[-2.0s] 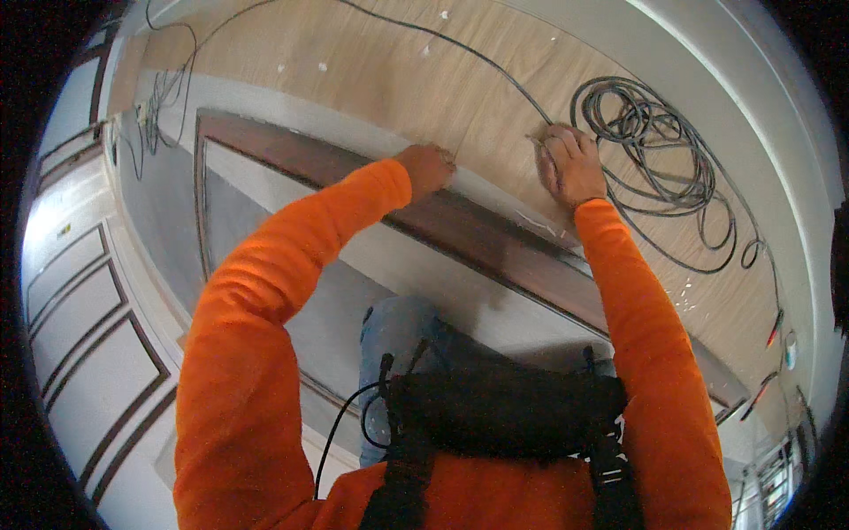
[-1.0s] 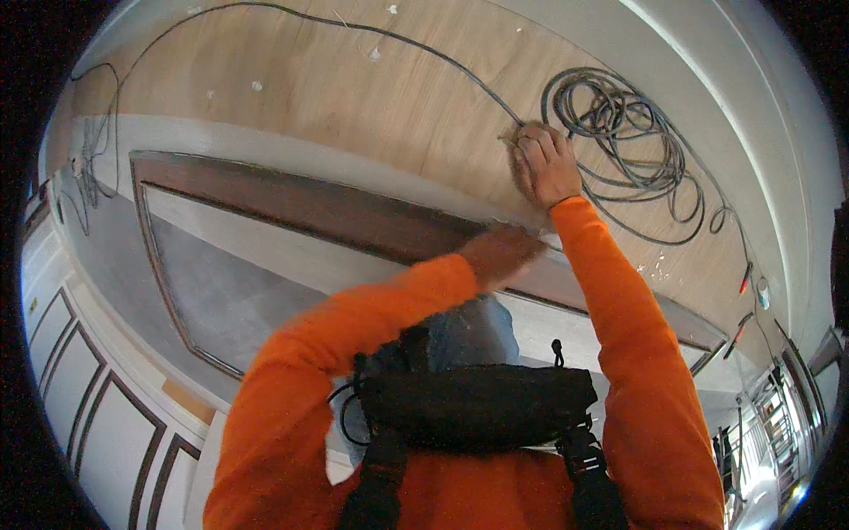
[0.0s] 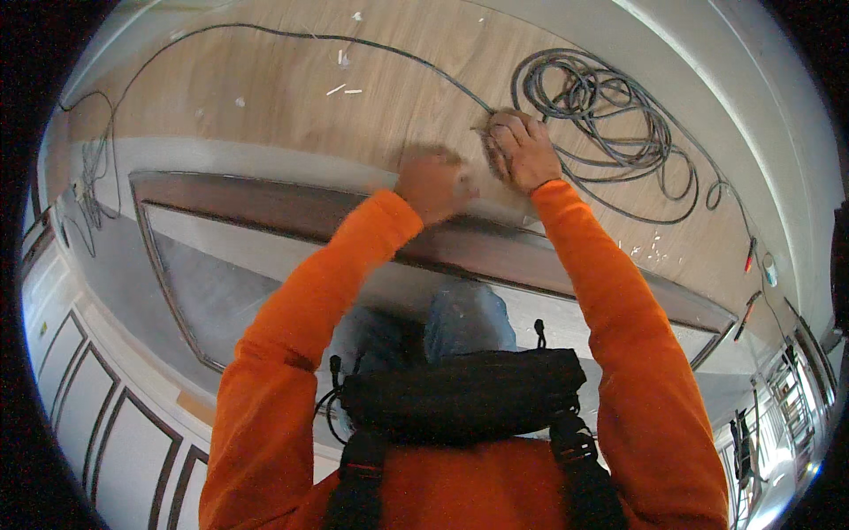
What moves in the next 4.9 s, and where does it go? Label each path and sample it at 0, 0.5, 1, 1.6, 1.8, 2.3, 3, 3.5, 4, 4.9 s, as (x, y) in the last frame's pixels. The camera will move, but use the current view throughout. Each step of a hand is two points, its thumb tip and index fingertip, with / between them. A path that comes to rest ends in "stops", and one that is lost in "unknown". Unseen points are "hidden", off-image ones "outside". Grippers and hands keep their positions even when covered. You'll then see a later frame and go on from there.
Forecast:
small metal blade tool: (480, 130) (477, 130) (475, 129) (667, 256) (637, 283) (637, 261) (638, 263) (630, 251) (722, 243) (366, 157)
long thin white trimming strip: (514, 221) (519, 219) (533, 230) (373, 52) outside (413, 59) (437, 114) hidden hidden hidden
left hand: (472, 187)/(456, 175) (497, 216)/(482, 207) (532, 210)/(516, 220) (435, 58)/(429, 58) (435, 82)/(421, 62) (537, 190)/(536, 154) (361, 122)/(343, 105) (318, 121)/(318, 129) (244, 197)/(239, 188) (246, 203)/(226, 187)
right hand: (492, 148)/(490, 127) (489, 148)/(488, 128) (491, 148)/(486, 127) (664, 258)/(656, 258) (641, 289)/(636, 287) (636, 269)/(636, 260) (636, 272)/(639, 264) (616, 255)/(627, 255) (710, 240)/(711, 244) (364, 163)/(361, 142)

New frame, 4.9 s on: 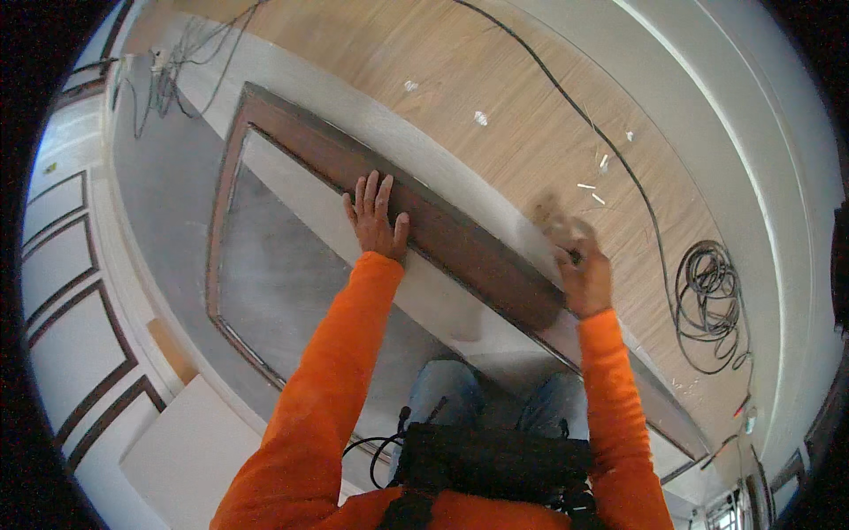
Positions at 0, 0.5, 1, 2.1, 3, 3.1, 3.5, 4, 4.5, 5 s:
small metal blade tool: (568, 249) (434, 181) (459, 186) (524, 234) (494, 185) (449, 159) (342, 103) (393, 112) (366, 99) (480, 189)
left hand: (405, 209)/(389, 179) (410, 217)/(393, 187) (409, 218)/(396, 189) (419, 200)/(382, 166) (436, 201)/(387, 168) (441, 202)/(393, 166) (447, 203)/(407, 169) (449, 201)/(401, 167) stops
right hand: (563, 253)/(568, 234) (429, 182)/(441, 179) (458, 192)/(466, 187) (517, 236)/(521, 231) (486, 189)/(489, 174) (443, 161)/(446, 147) (343, 109)/(347, 99) (385, 127)/(395, 118) (359, 112)/(370, 100) (478, 194)/(485, 178)

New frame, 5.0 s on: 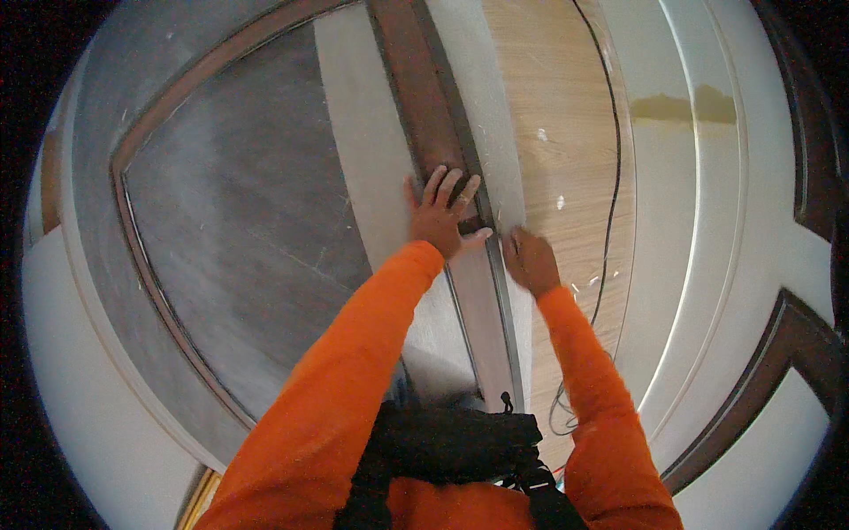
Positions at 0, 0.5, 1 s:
small metal blade tool: (508, 237) (512, 366) (503, 391)
left hand: (489, 231)/(479, 177) (469, 212)/(467, 168) (445, 196)/(462, 181)
right hand: (507, 241)/(515, 230) (513, 378)/(510, 377) (504, 399)/(498, 398)

